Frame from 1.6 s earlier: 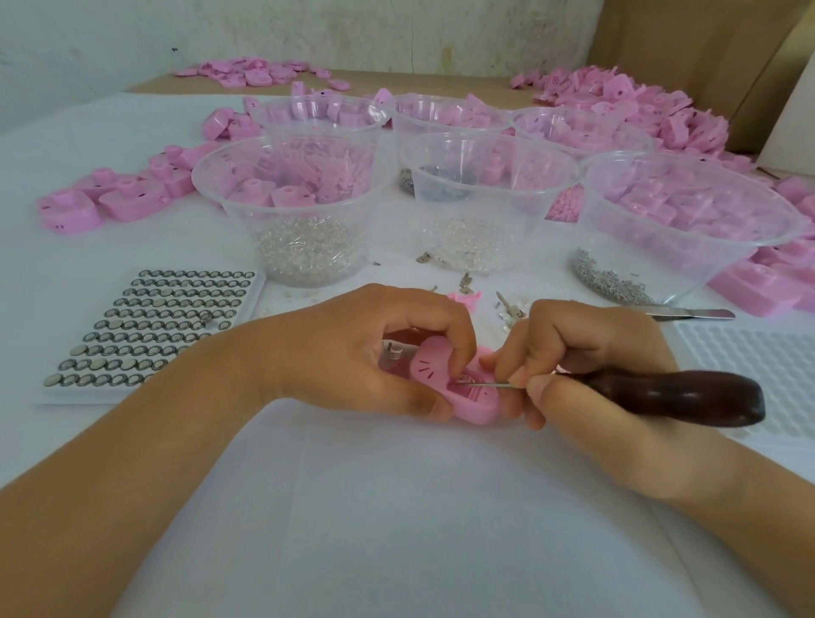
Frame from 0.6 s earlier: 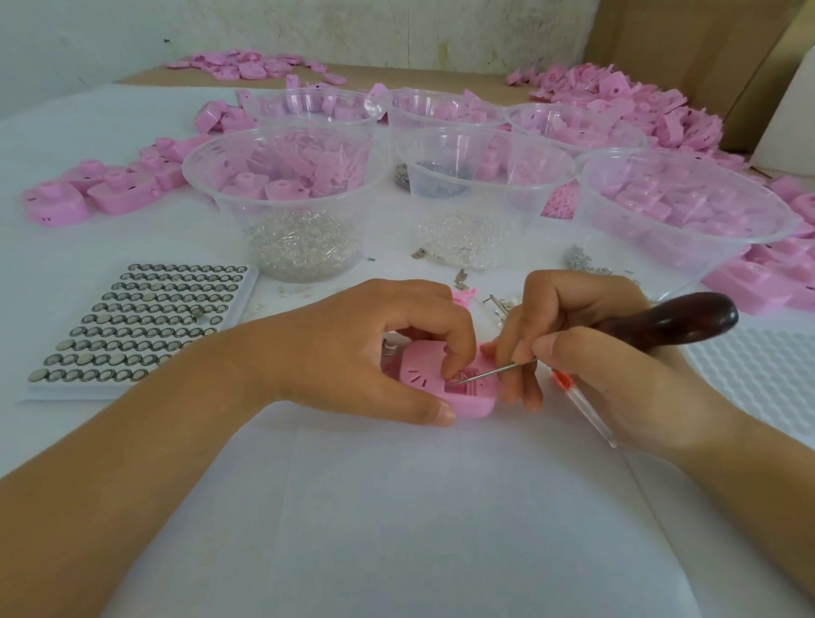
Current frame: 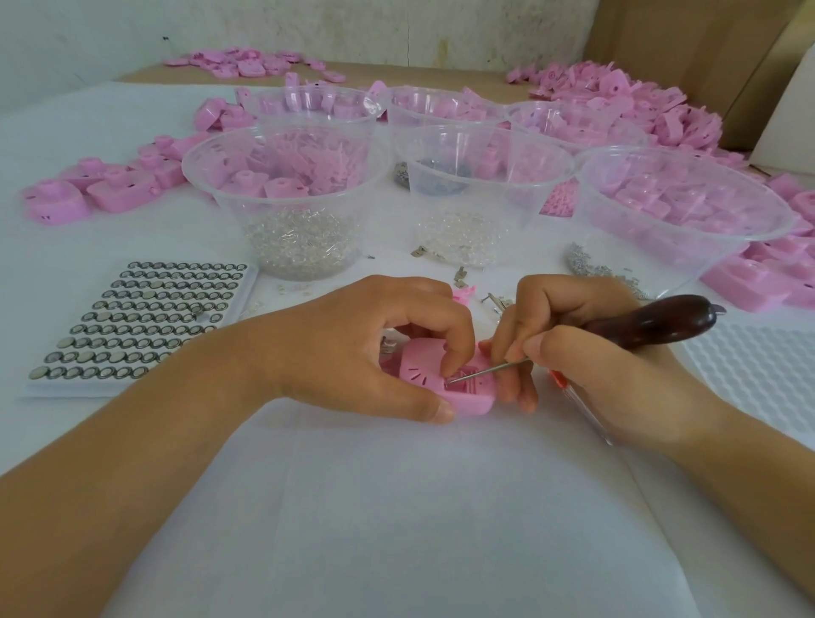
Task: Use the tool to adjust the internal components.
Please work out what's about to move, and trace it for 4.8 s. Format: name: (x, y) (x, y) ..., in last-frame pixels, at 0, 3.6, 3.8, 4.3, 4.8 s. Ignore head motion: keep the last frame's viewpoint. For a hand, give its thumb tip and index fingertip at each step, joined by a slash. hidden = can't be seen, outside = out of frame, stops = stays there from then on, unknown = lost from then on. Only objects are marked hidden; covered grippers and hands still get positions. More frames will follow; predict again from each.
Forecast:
pink toy camera shell: (447, 376) (446, 378) (445, 378) (428, 284) (418, 268)
awl with dark wooden handle: (633, 327) (636, 361) (640, 361) (608, 297) (510, 343)
left hand: (463, 421)/(466, 381) (445, 421)/(456, 381) (445, 419)/(452, 382) (440, 326)/(443, 260) (433, 306)/(441, 217)
right hand: (491, 321)/(498, 353) (473, 354)/(485, 355) (515, 342)/(514, 359) (512, 275)/(540, 282) (524, 284)/(495, 255)

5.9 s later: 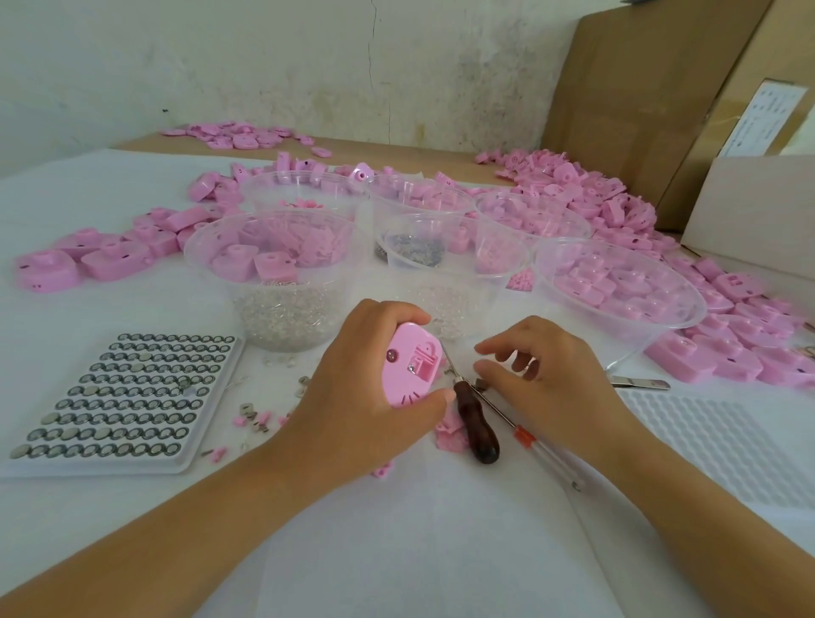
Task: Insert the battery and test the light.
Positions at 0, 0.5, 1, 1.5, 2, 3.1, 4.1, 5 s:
pink toy camera shell: (410, 366) (409, 366) (410, 368) (409, 367) (416, 373) (423, 375) (418, 365) (348, 324)
clear and orange screwdriver: (525, 437) (539, 425) stops
small metal battery contact: hidden hidden hidden (494, 390) (481, 346) (440, 366) hidden hidden
left hand: (460, 393)/(439, 320) (456, 393)/(439, 331) (452, 395)/(439, 330) (449, 394)/(440, 330) (459, 402)/(446, 342) (455, 401)/(447, 338) (486, 401)/(446, 327) (366, 307)/(384, 294)
right hand: (472, 358)/(467, 359) (485, 377)/(481, 384) (485, 395)/(478, 384) (489, 393)/(478, 388) (478, 356)/(479, 351) (448, 377)/(438, 376) (485, 343)/(476, 336) (433, 388)/(421, 374)

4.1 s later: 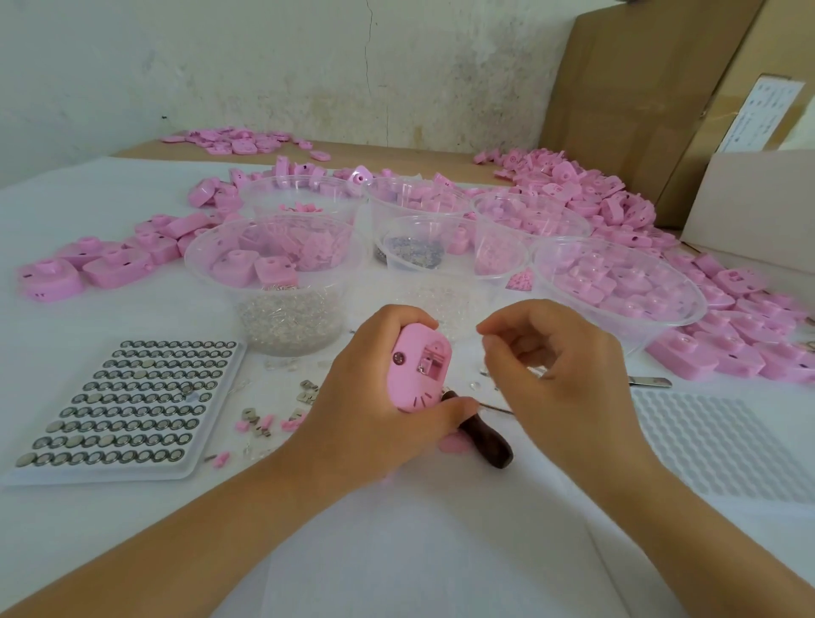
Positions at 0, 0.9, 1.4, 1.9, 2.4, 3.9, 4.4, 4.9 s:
pink toy camera shell: (418, 367) (347, 328) (343, 337) (345, 324) (385, 354) (320, 308) (341, 327) (237, 247)
white tray of button batteries: (131, 405) (131, 405) (131, 405) (131, 405) (131, 405) (131, 405) (131, 405) (102, 407)
small metal battery contact: hidden hidden hidden (393, 375) (399, 339) hidden hidden hidden
left hand: (486, 402)/(445, 329) (365, 310)/(383, 298) (358, 325)/(376, 307) (329, 291)/(366, 282) (379, 339)/(409, 311) (339, 291)/(353, 275) (371, 311)/(374, 293) (264, 229)/(270, 210)
right hand: (485, 344)/(475, 337) (433, 390)/(421, 376) (371, 418)/(358, 426) (400, 378)/(393, 387) (409, 342)/(402, 345) (372, 378)/(351, 374) (426, 318)/(411, 333) (169, 474)/(129, 442)

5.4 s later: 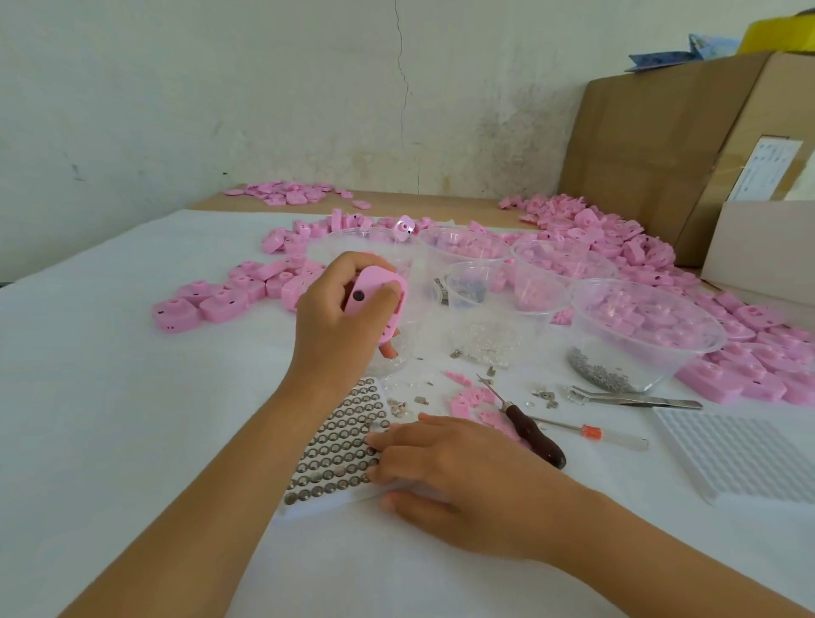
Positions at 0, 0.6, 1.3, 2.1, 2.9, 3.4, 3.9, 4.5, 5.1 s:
pink toy camera shell: (377, 303) (421, 343) (420, 345) (431, 345) (447, 349) (454, 357) (431, 338) (427, 335) (424, 333)
white tray of button batteries: (334, 446) (416, 452) stops
silver button battery: hidden hidden (455, 371) (469, 361) (475, 354) (470, 355) (446, 339) (442, 337) (438, 333)
left hand: (396, 287)/(401, 275) (442, 325)/(445, 311) (438, 329)/(439, 315) (427, 357)/(446, 312) (461, 368)/(467, 318) (473, 376)/(476, 321) (449, 358)/(444, 306) (439, 353)/(436, 303) (437, 349)/(431, 302)
right hand: (383, 490)/(373, 481) (447, 411)/(448, 418) (452, 382)/(453, 372) (462, 375)/(462, 354) (466, 357)/(472, 357) (480, 355)/(483, 366) (463, 394)/(456, 394) (439, 403)/(442, 411) (435, 397)/(419, 399)

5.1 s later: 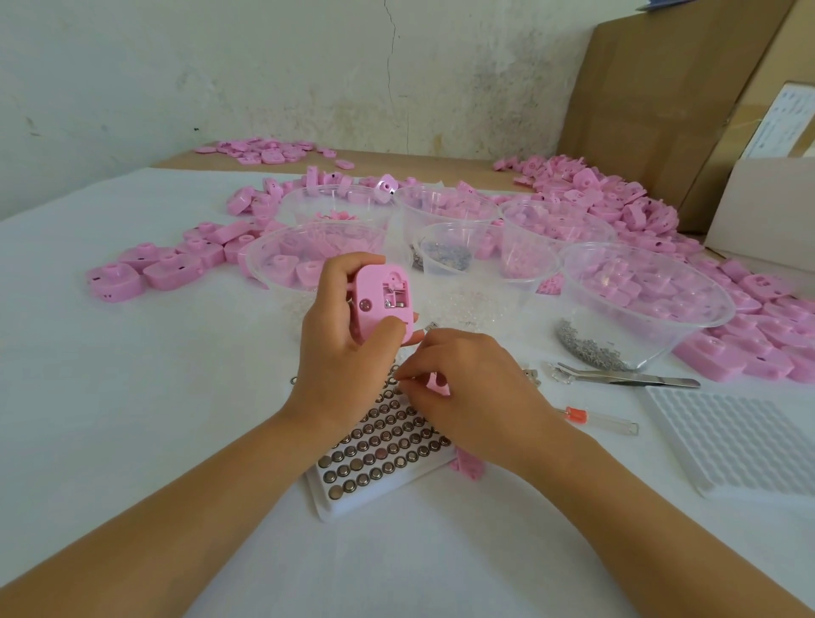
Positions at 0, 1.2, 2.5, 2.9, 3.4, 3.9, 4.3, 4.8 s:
pink toy camera shell: (383, 303) (383, 304) (405, 314) (406, 316) (382, 301) (379, 302) (367, 299) (350, 295)
silver button battery: hidden hidden (429, 311) (423, 311) (398, 295) hidden hidden hidden
left hand: (398, 322)/(391, 267) (399, 321)/(392, 265) (431, 335)/(421, 278) (430, 330)/(419, 280) (403, 319)/(389, 261) (401, 320)/(386, 259) (387, 314)/(371, 260) (368, 310)/(350, 253)
right hand: (400, 377)/(383, 378) (389, 386)/(376, 381) (438, 311)/(437, 254) (438, 318)/(425, 269) (428, 336)/(419, 342) (403, 383)/(421, 378) (402, 378)/(406, 352) (398, 364)/(387, 347)

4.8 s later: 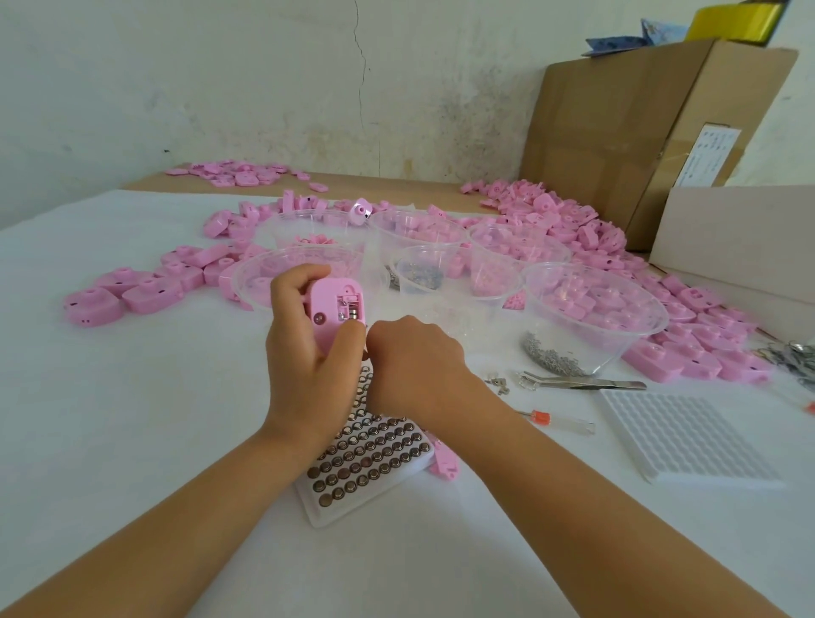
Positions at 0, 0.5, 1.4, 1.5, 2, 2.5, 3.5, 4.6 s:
pink toy camera shell: (336, 315) (335, 313) (337, 310) (339, 311) (340, 313) (340, 311) (358, 318) (379, 330)
silver button battery: hidden hidden hidden hidden hidden hidden (404, 343) (398, 325)
left hand: (352, 327)/(337, 277) (353, 325)/(336, 273) (353, 320)/(338, 271) (357, 323)/(343, 275) (358, 324)/(343, 276) (360, 321)/(343, 272) (378, 333)/(366, 285) (412, 332)/(397, 295)
right hand: (380, 377)/(369, 362) (397, 387)/(400, 386) (356, 416)/(385, 403) (358, 417)/(388, 405) (361, 409)/(372, 401) (369, 409)/(372, 401) (406, 353)/(412, 342) (427, 321)/(417, 286)

